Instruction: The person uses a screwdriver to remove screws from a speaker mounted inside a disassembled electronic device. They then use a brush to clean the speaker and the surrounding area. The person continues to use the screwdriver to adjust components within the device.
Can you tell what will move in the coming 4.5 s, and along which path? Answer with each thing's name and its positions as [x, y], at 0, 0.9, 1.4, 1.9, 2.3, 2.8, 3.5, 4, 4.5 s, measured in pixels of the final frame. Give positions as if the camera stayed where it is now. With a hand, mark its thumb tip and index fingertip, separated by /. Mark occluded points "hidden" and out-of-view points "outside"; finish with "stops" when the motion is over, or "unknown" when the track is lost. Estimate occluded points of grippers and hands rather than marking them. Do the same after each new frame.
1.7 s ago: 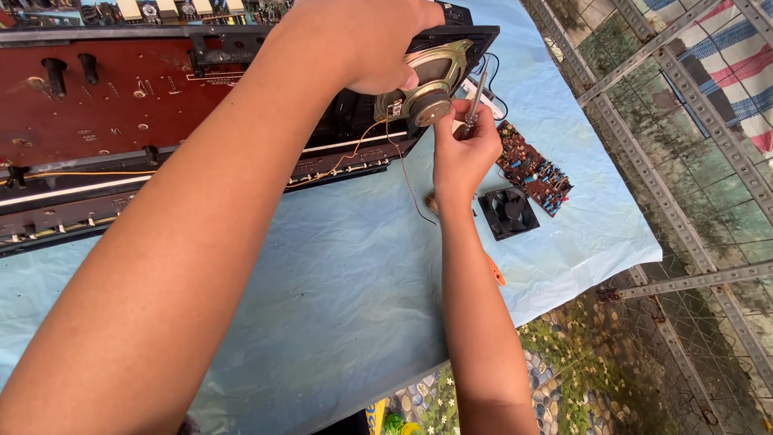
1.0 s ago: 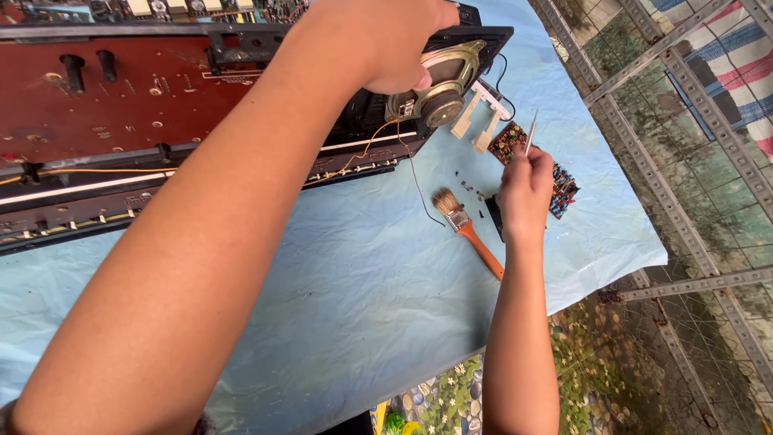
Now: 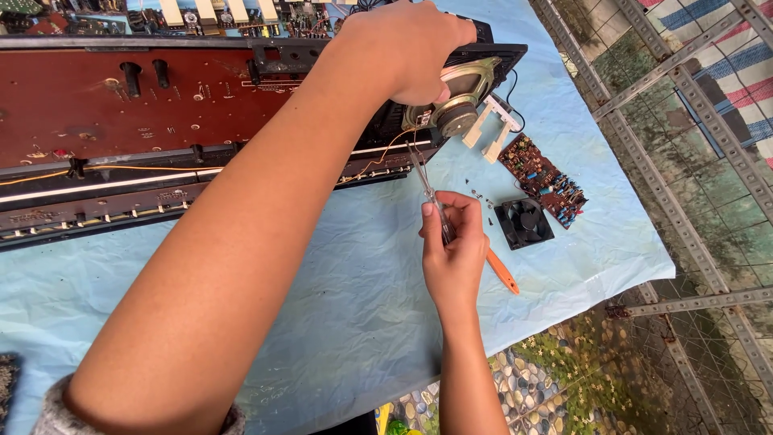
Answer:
clear-handled screwdriver: [435, 203] [434, 185] [434, 180] [436, 179] [437, 174] [438, 174] [438, 171] stops
left hand: [439, 91]/[462, 44] [444, 89]/[456, 51] [425, 77]/[461, 56] [421, 83]/[464, 61] stops
right hand: [429, 206]/[437, 202] [434, 191]/[438, 193] [432, 187]/[435, 184] [433, 187]/[457, 171] [445, 179]/[463, 168] [429, 174]/[454, 157] [434, 170]/[450, 171] [441, 173]/[447, 187] [441, 172]/[449, 188]

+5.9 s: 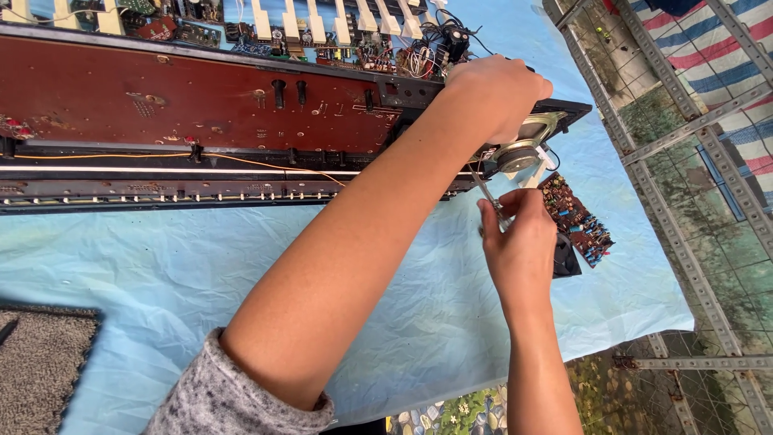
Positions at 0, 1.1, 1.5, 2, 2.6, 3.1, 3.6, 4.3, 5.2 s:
clear-handled screwdriver: [489, 197] [477, 190] [483, 192] [483, 191] [479, 189] [486, 211] [512, 251] [508, 230] [541, 221]
left hand: [487, 123]/[531, 105] [485, 123]/[529, 107] [487, 125]/[533, 107] [487, 126]/[533, 108] [488, 125]/[530, 108] [489, 127]/[533, 106] [487, 125]/[534, 102] [486, 122]/[518, 104] [501, 127]/[513, 94]
right hand: [483, 204]/[505, 206] [477, 195]/[483, 206] [490, 198]/[472, 216] [483, 199]/[490, 207] [482, 194]/[488, 208] [479, 207]/[494, 209] [501, 246]/[507, 259] [497, 227]/[485, 221] [518, 214]/[533, 219]

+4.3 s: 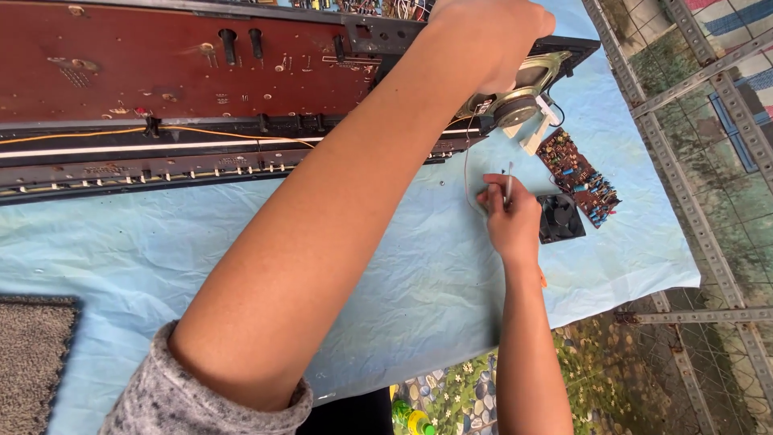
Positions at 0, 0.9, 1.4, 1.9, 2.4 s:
clear-handled screwdriver: [508, 190] [544, 179] hidden hidden hidden
oval metal-framed speaker: [518, 93] [518, 93] [518, 93] [523, 87] [542, 128]
left hand: [483, 69]/[519, 46] [500, 74]/[513, 35] [499, 76]/[533, 21] [506, 79]/[530, 43] [609, 69]/[549, 29]
right hand: [497, 188]/[484, 182] [519, 172]/[535, 177] [516, 156]/[529, 145] [494, 121]/[544, 97] [515, 151]/[555, 146]

